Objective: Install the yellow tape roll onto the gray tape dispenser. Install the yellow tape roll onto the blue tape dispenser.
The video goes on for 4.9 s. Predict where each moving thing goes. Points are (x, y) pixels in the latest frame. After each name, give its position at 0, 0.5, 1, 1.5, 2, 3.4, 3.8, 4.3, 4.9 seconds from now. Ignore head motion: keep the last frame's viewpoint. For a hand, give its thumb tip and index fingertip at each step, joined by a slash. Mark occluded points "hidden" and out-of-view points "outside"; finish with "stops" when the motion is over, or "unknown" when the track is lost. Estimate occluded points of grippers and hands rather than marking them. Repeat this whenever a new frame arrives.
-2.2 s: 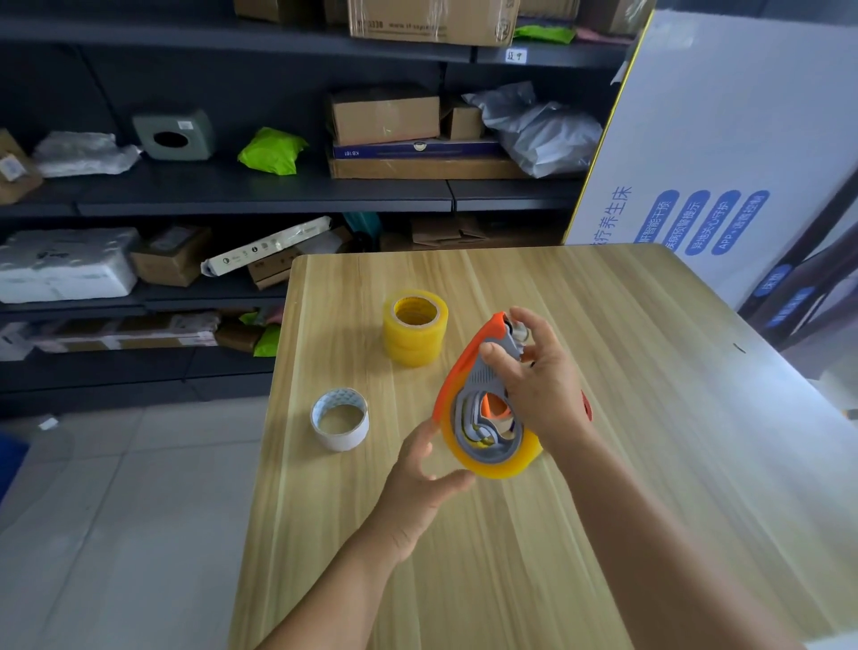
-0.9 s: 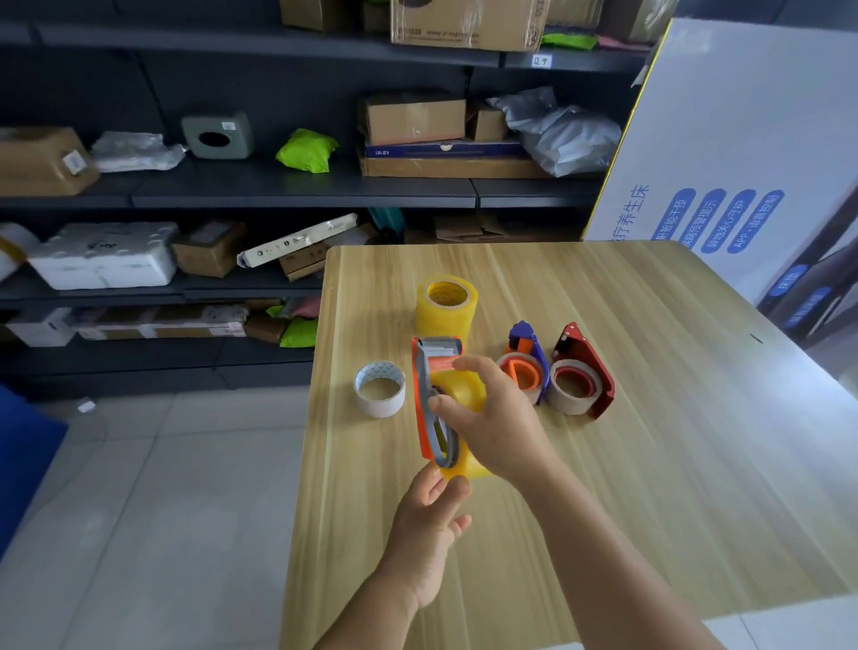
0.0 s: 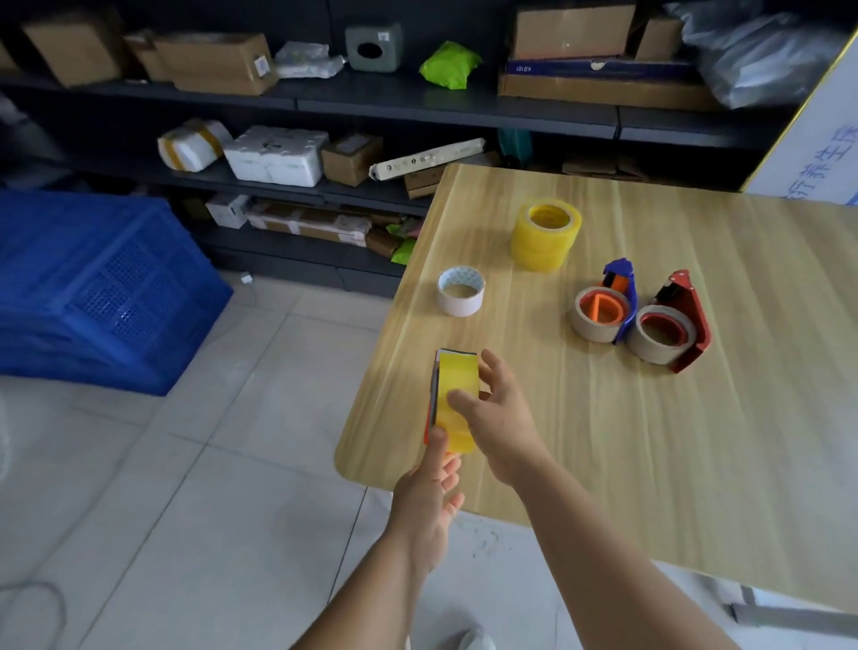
gray and orange tape dispenser with yellow roll: (454, 399) (429, 407) (423, 409) (425, 411) (426, 407) (412, 385) stops
left hand: (440, 426)/(454, 444) (404, 429)/(425, 449) (389, 430)/(420, 460) (391, 429)/(383, 436) (389, 424)/(398, 434) (571, 340)/(590, 295) (591, 335)/(595, 309) (608, 347)/(593, 281) (626, 347)/(598, 284)
right hand: (452, 392)/(481, 347) (415, 398)/(450, 361) (390, 397)/(427, 380) (405, 406)/(432, 383) (405, 402)/(430, 380) (620, 343)/(632, 303) (625, 322)/(620, 312) (619, 324)/(627, 282) (602, 341)/(610, 279)

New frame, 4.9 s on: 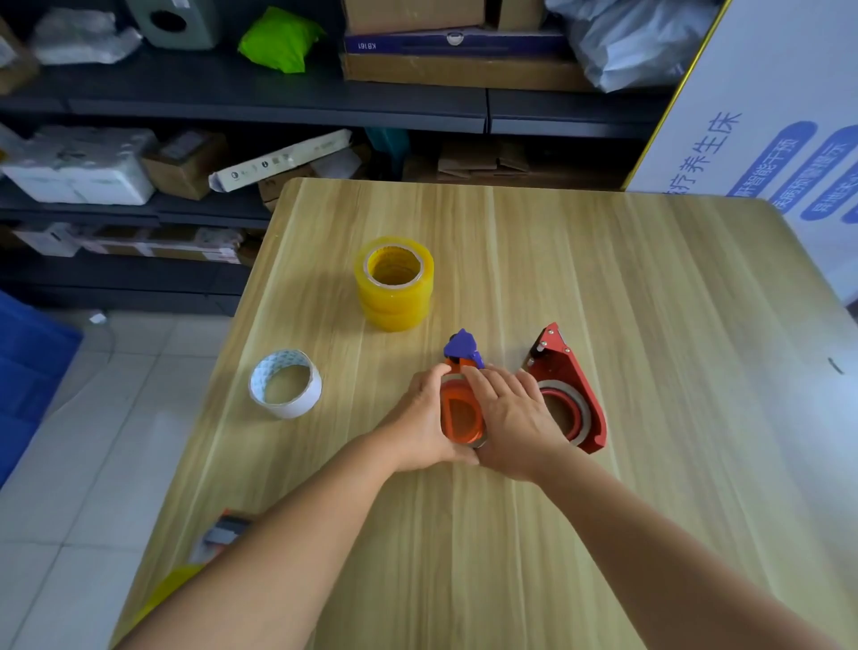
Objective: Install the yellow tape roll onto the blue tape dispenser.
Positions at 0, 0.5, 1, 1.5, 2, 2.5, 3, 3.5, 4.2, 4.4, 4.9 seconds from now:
blue and orange tape dispenser: (463, 386) (474, 380) (466, 393) (466, 393) (466, 393) (466, 393) (466, 393) (466, 393) (469, 388) (469, 387) (485, 392)
yellow tape roll: (394, 272) (394, 272) (394, 272) (395, 270) (401, 272) (408, 280) (446, 374) (455, 411) (455, 413) (450, 414) (465, 415)
nearly empty tape roll with red core: (456, 413) (394, 392) (378, 393) stops
left hand: (484, 460)/(454, 361) (415, 413)/(371, 346) (391, 386)/(360, 336) (386, 277)/(347, 269) (372, 279)/(355, 262) (381, 293)/(354, 242) (408, 357)/(391, 374) (426, 394)/(411, 413) (417, 392)/(404, 412) (412, 392)/(401, 415) (429, 394)/(413, 410)
right hand: (460, 446)/(464, 358) (392, 433)/(404, 343) (395, 381)/(369, 318) (400, 280)/(430, 241) (426, 280)/(439, 245) (438, 309)/(443, 262) (477, 363)/(477, 336) (485, 411)/(489, 364) (497, 441)/(490, 362) (503, 421)/(491, 373) (528, 415)/(515, 395)

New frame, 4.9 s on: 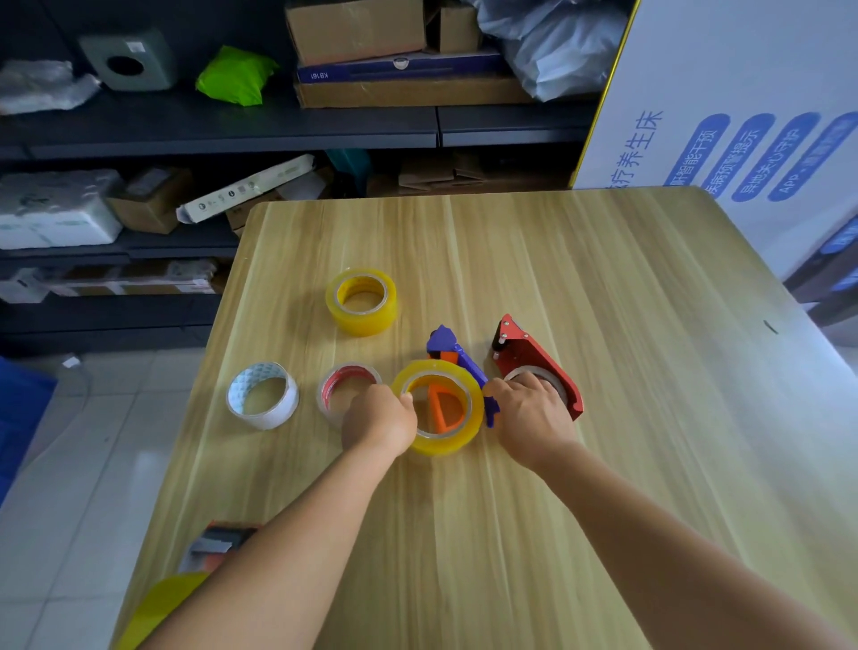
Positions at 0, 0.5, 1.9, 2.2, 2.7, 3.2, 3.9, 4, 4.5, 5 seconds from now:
blue and orange tape dispenser: (453, 382) (455, 380) (460, 359) (484, 340) (487, 334) (484, 338) (464, 350) (464, 356) (460, 364) (446, 371)
yellow tape roll: (437, 406) (434, 406) (465, 401) (487, 385) (499, 393) (499, 399) (487, 402) (487, 407) (486, 415) (485, 407)
left hand: (399, 388)/(386, 406) (394, 386)/(382, 402) (458, 401)/(449, 398) (488, 396)/(479, 383) (497, 349)/(489, 342) (498, 343)/(482, 355) (437, 324)/(436, 348) (433, 332)/(440, 356) (458, 362)/(449, 368) (419, 323)/(414, 338)
right hand: (494, 398)/(481, 381) (502, 401)/(491, 389) (457, 422)/(476, 369) (484, 372)/(498, 338) (506, 354)/(495, 335) (502, 361)/(491, 342) (482, 359)/(476, 357) (479, 360)/(476, 361) (478, 366)/(475, 367) (475, 372)/(469, 365)

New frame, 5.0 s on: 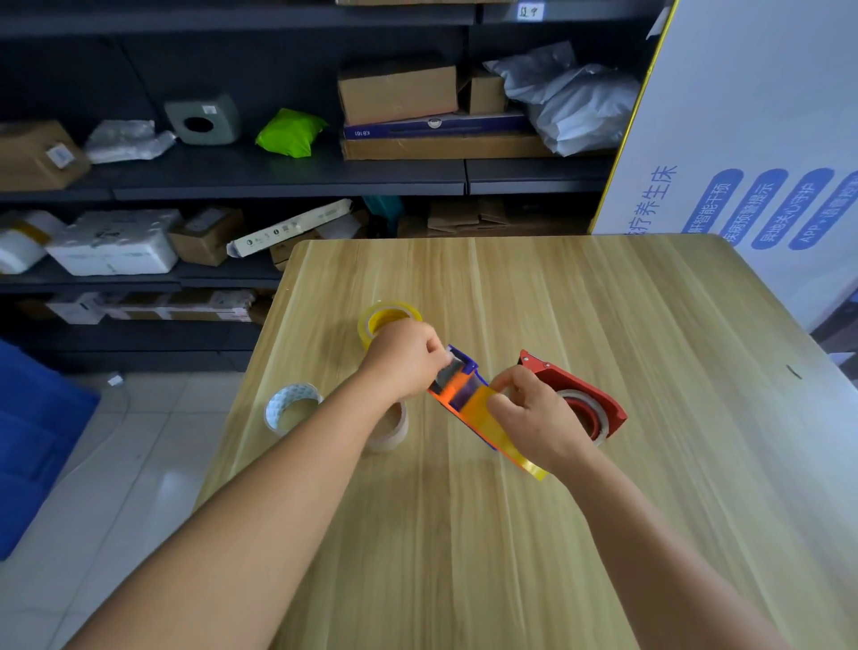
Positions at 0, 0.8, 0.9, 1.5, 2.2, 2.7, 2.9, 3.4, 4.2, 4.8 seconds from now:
blue and orange tape dispenser: (468, 395) (478, 415) (477, 410) (514, 405) (517, 406) (517, 417) (523, 431) (543, 418) (520, 413) (501, 371)
yellow tape roll: (503, 429) (503, 450) (502, 446) (539, 430) (544, 430) (543, 447) (542, 460) (558, 447) (537, 444) (514, 403)
left hand: (445, 350)/(439, 364) (456, 347)/(453, 368) (460, 341)/(455, 362) (460, 245)/(465, 273) (477, 201)/(476, 219) (489, 198)/(487, 216) (487, 197)/(487, 216) (394, 313)/(399, 321) (435, 419)/(427, 404) (428, 400)/(437, 349)
right hand: (495, 397)/(489, 390) (456, 426)/(485, 357) (456, 419)/(485, 355) (490, 400)/(521, 341) (498, 408)/(521, 338) (500, 413)/(520, 365) (502, 425)/(530, 370) (529, 421)/(549, 348) (516, 389)/(524, 331) (503, 341)/(511, 284)

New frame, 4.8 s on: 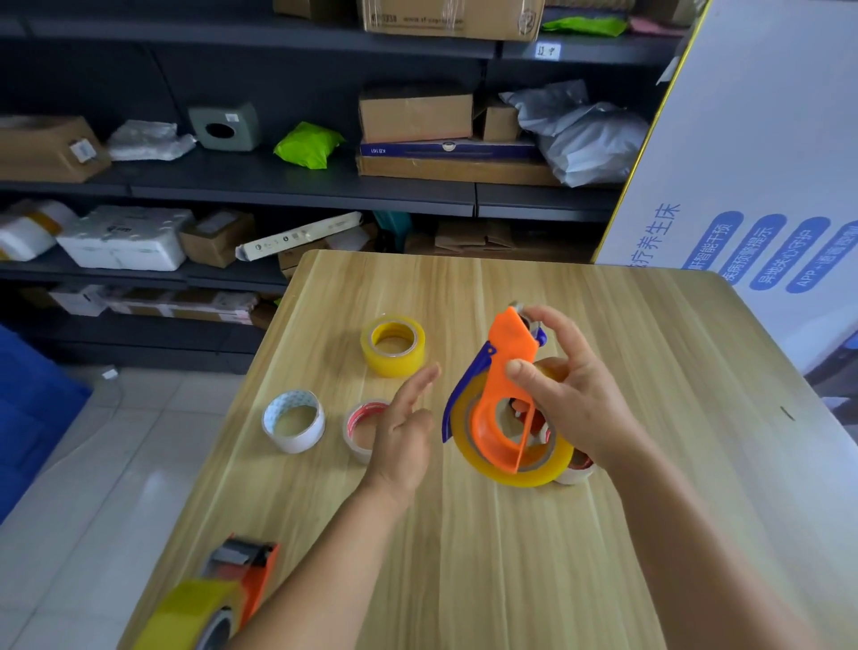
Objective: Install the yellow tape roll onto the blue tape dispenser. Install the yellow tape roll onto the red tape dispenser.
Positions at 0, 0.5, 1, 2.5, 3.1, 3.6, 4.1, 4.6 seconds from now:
blue and orange tape dispenser: (503, 391) (504, 388) (493, 385) (346, 626) (366, 616) (366, 616) (365, 616) (358, 621)
yellow tape roll: (513, 423) (510, 419) (500, 418) outside outside outside (354, 648) outside
left hand: (428, 415)/(440, 365) (475, 435)/(468, 388) (504, 476)/(459, 395) outside outside outside outside outside/(357, 557)
right hand: (507, 362)/(518, 308) (504, 354)/(520, 311) (494, 344)/(515, 313) outside/(403, 566) (347, 629)/(390, 585) (345, 623)/(352, 636) (336, 624)/(351, 634) (404, 633)/(446, 549)

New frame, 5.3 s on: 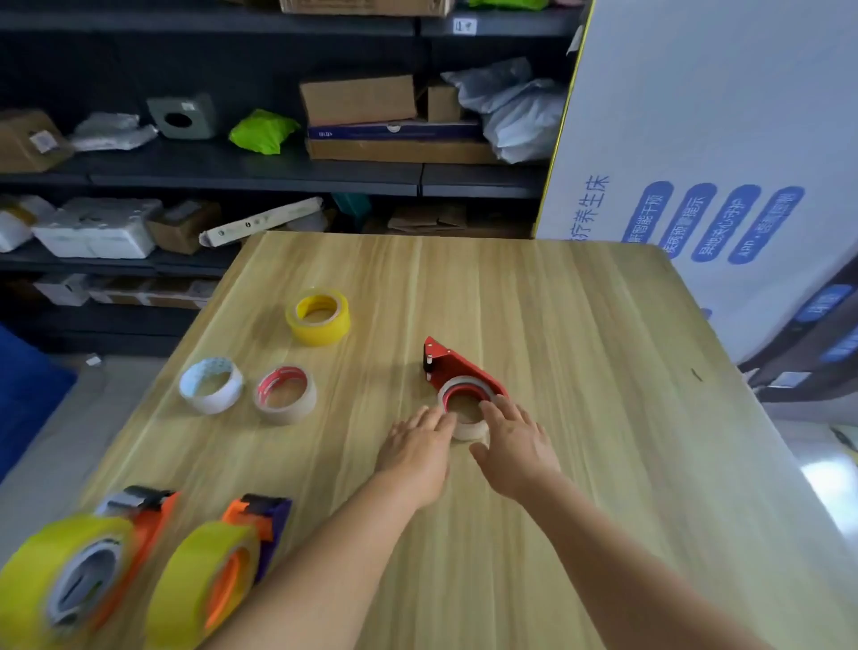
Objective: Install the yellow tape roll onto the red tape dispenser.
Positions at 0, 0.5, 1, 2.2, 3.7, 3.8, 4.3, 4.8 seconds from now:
red tape dispenser: (461, 377) (458, 371) (444, 373) (439, 393) stops
yellow tape roll: (318, 316) (318, 316) (318, 316) (318, 316) (408, 327) (419, 334) (445, 349) (460, 387)
nearly empty tape roll with white core: (465, 407) (442, 413) (445, 413) (352, 381) stops
left hand: (438, 447)/(451, 398) (446, 433)/(428, 399) (460, 445)/(440, 388) (354, 362)/(332, 319) (396, 332)/(375, 308) (410, 344)/(388, 319) (469, 369)/(437, 339) (457, 368)/(446, 334)
right hand: (473, 437)/(483, 394) (489, 396)/(479, 375) (453, 441)/(435, 368) (369, 364)/(351, 321) (420, 357)/(430, 302) (432, 356)/(451, 296) (454, 343)/(453, 321) (482, 341)/(456, 348)

